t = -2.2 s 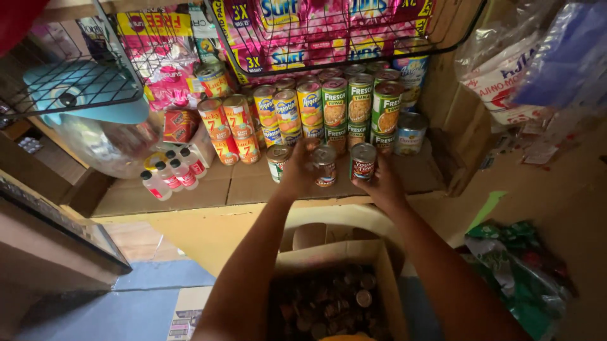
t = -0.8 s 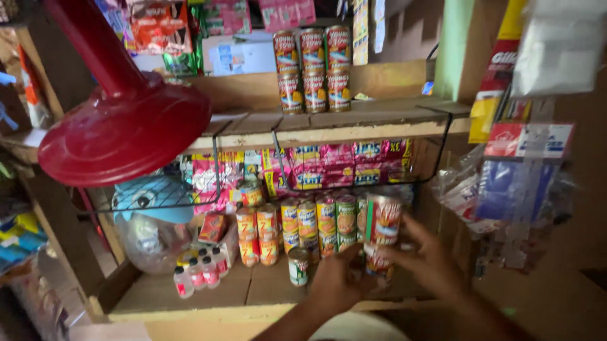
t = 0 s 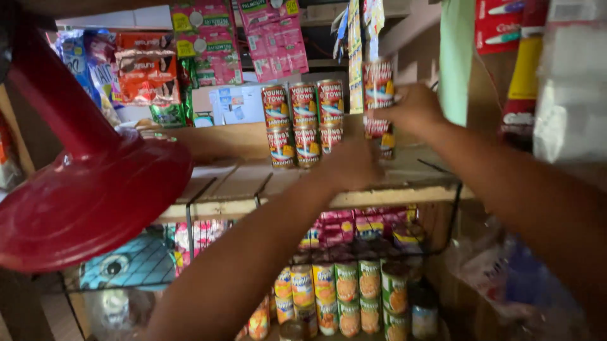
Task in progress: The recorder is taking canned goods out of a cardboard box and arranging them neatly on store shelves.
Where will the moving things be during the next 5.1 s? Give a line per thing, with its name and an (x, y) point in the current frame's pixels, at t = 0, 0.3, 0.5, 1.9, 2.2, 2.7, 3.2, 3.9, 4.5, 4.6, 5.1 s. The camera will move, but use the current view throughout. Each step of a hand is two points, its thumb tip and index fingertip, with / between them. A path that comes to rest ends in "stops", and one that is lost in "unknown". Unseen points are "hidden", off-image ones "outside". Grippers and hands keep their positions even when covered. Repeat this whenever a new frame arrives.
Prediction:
red Young's Town sardine can: (379, 135) (364, 139) (362, 139) hidden hidden hidden hidden hidden hidden hidden hidden
red Young's Town sardine can: (378, 86) (364, 103) (362, 102) hidden hidden hidden hidden hidden hidden hidden hidden
left hand: (384, 171)/(372, 165) (398, 174)/(386, 168) (400, 171)/(388, 163) (366, 210)/(373, 195) outside outside outside outside outside outside outside
right hand: (371, 118)/(382, 103) (358, 127)/(363, 115) (357, 127)/(360, 119) unknown

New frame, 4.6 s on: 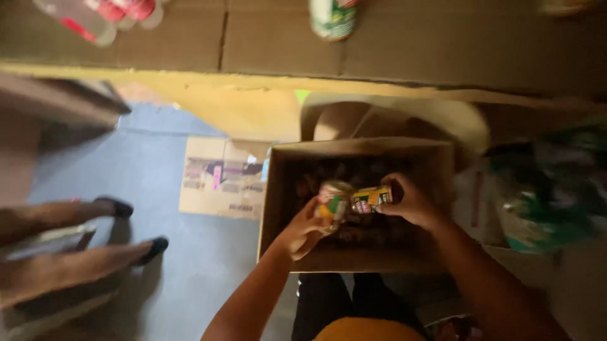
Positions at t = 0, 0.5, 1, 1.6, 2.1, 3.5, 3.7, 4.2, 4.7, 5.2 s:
green Young's Town sardine can: (333, 16) (333, 16) (333, 16) (310, 21) (314, 45) (305, 62) (315, 72) (420, 145) outside outside
red Young's Town sardine can: (332, 202) (342, 162) (379, 32) (380, 31) hidden hidden hidden hidden hidden hidden
green and yellow Young's Town sardine can: (371, 199) (412, 175) (428, 39) (429, 40) outside outside outside hidden hidden hidden
left hand: (328, 224)/(333, 202) (349, 193)/(352, 151) (395, 60)/(367, 13) (322, 44)/(295, 2) (307, 76)/(299, 0) (321, 96)/(287, 51) (335, 115)/(293, 61) (486, 283)/(428, 157) unknown
right hand: (381, 212)/(382, 186) (441, 186)/(439, 143) (420, 62)/(446, 6) (411, 76)/(441, 30) (327, 9)/outside (303, 36)/outside (318, 50)/outside unknown

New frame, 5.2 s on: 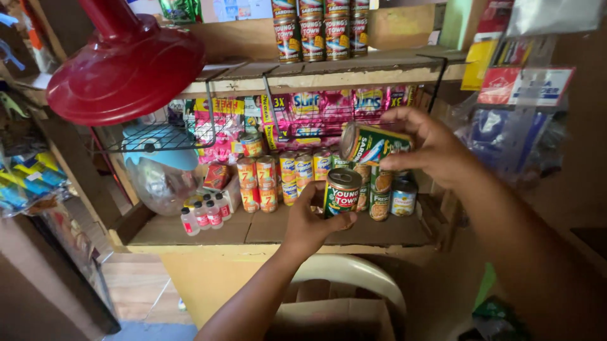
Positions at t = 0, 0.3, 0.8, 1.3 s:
green and yellow Young's Town sardine can: (375, 146) (360, 151) (347, 149) (341, 147)
right hand: (386, 164)/(382, 119) (371, 155)/(363, 111) (350, 156)/(328, 119) (336, 159)/(333, 101)

